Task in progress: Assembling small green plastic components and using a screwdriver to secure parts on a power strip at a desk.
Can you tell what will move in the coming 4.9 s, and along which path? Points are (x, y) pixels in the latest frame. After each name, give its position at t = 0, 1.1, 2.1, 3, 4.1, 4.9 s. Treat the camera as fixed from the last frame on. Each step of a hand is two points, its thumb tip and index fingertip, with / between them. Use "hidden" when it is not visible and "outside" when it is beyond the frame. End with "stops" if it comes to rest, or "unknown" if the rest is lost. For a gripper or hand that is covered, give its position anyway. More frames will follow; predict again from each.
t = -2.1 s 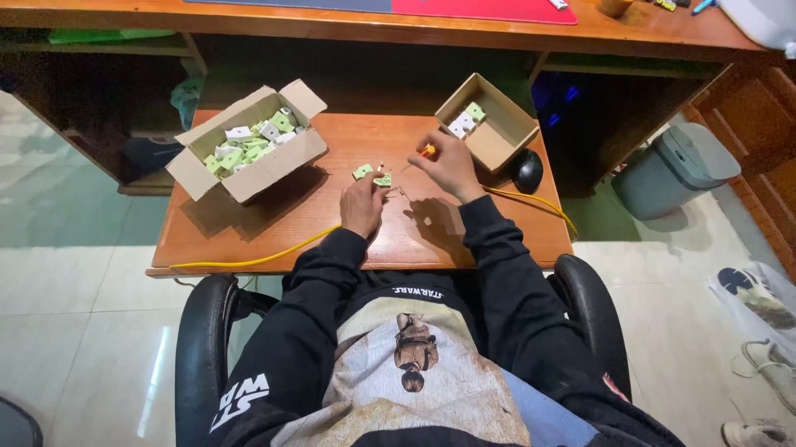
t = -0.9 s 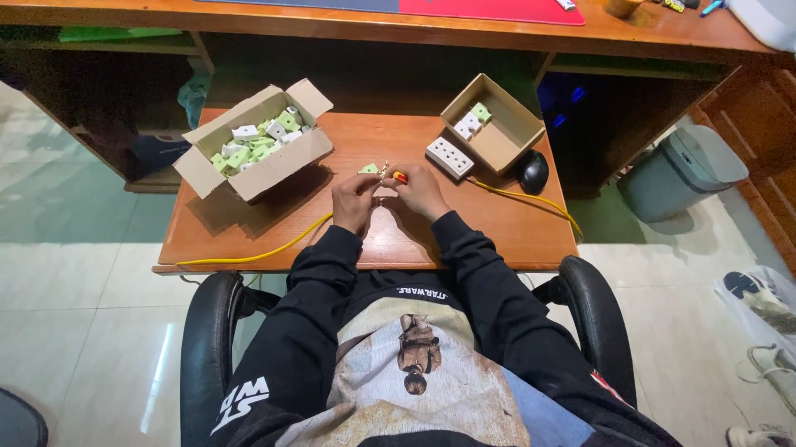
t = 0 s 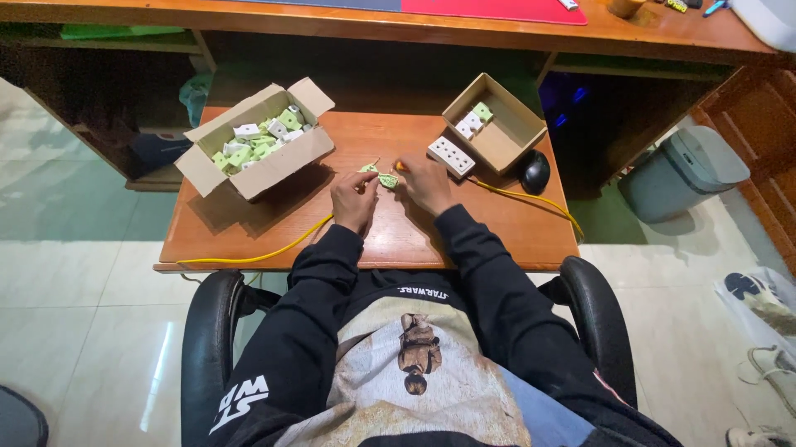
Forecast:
orange-handled screwdriver: (400, 166) (406, 189) (408, 192) (427, 178) (397, 197) hidden
left hand: (378, 179)/(378, 172) (396, 191)/(396, 186) (397, 194)/(400, 182) (397, 195)/(396, 193) (396, 196)/(396, 191) (394, 195)/(392, 199)
right hand: (399, 171)/(398, 168) (401, 187)/(398, 182) (403, 191)/(400, 187) (407, 167)/(422, 172) (393, 182)/(381, 168) (391, 186)/(375, 182)

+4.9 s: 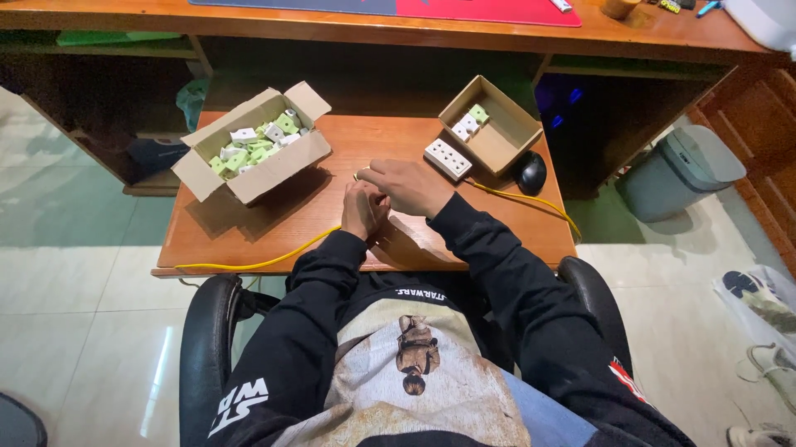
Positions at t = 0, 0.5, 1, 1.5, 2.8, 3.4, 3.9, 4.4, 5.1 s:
left hand: (389, 196)/(388, 199) (388, 196)/(389, 196) (385, 199)/(383, 204) (384, 199)/(383, 202) (385, 201)/(383, 200) (390, 198)/(387, 202) (393, 199)/(384, 205) (384, 187)/(382, 184) (390, 193)/(397, 167)
right hand: (385, 186)/(370, 182) (395, 185)/(371, 183) (384, 187)/(373, 182) (382, 198)/(376, 179) (373, 191)/(375, 178) (381, 187)/(378, 177) (391, 179)/(377, 177) (393, 162)/(387, 151) (404, 187)/(405, 176)

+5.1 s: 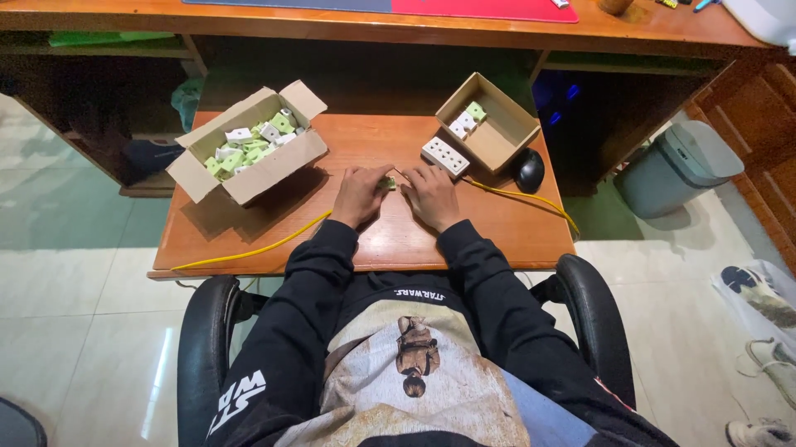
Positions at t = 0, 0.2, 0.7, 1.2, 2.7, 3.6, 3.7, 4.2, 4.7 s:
green plug cover: (360, 173) (360, 173) (360, 173) (360, 173) (360, 173) (360, 173) (363, 175) (384, 183) (386, 183)
left hand: (387, 191)/(394, 165) (392, 198)/(400, 170) (390, 198)/(393, 180) (387, 197)/(390, 194) (388, 197)/(391, 193) (371, 194)/(376, 188) (365, 188)/(369, 160) (389, 195)/(380, 174) (394, 195)/(384, 176)
right hand: (401, 185)/(402, 175) (398, 185)/(397, 181) stops

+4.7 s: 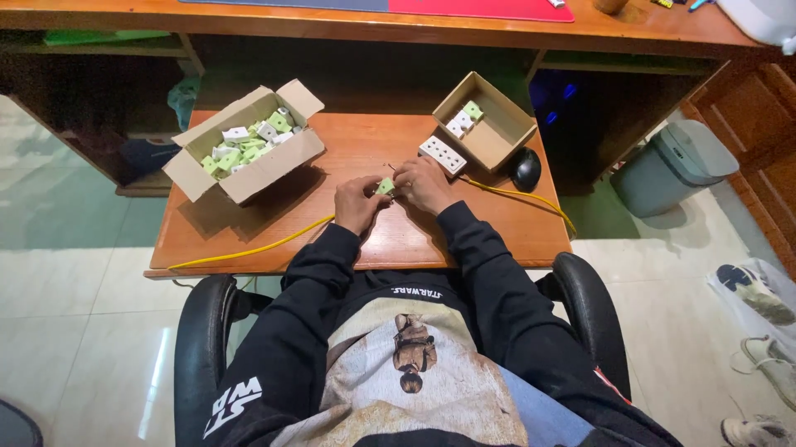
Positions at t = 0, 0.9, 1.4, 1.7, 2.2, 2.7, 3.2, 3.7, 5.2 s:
orange-handled screwdriver: (394, 169) (398, 169) (409, 179) (409, 179) (401, 175) hidden hidden hidden (394, 169)
green plug base: (388, 190) (389, 191) (383, 188) (376, 179) (380, 167) (384, 172) (385, 174) (388, 176) (389, 181)
green plug cover: (384, 185) (389, 189) (383, 186) (376, 178) (381, 167) (385, 170) (385, 172) (388, 175) (390, 180)
left hand: (392, 197)/(382, 177) (388, 199)/(386, 189) (385, 195)/(378, 186) (382, 188)/(377, 175) (385, 177)/(378, 166) (390, 181)/(383, 169) (390, 184)/(384, 171) (386, 186)/(383, 170) (385, 174)/(381, 161)
right hand: (394, 186)/(394, 188) (384, 198)/(391, 187) (388, 198)/(394, 164) (399, 196)/(400, 191) (396, 188)/(401, 188) (386, 176)/(392, 178) (385, 178)/(389, 162) (385, 180)/(391, 167) (387, 182)/(393, 168)

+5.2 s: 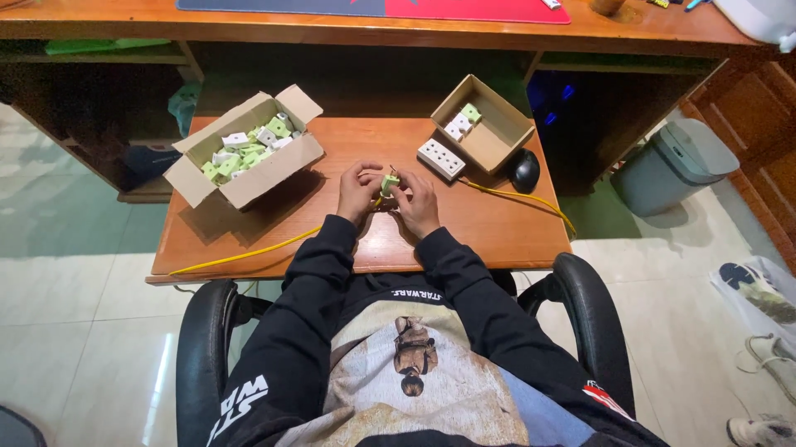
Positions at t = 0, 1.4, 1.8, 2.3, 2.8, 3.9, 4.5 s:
orange-handled screwdriver: (394, 173) (393, 172) (395, 172) (406, 187) (403, 186) (404, 193) (407, 193)
green plug base: (389, 185) (387, 182) (387, 182) (367, 173) stops
green plug cover: (391, 184) (389, 181) (389, 181) (369, 173) stops
left hand: (385, 178)/(381, 165) (389, 188)/(383, 165) (394, 196)/(386, 167) (376, 183)/(365, 160) stops
right hand: (388, 186)/(394, 172) (385, 187)/(391, 175) (386, 186)/(391, 173) (412, 196)/(412, 186) (412, 188)/(408, 183) (402, 194)/(414, 192) (401, 194)/(417, 190)

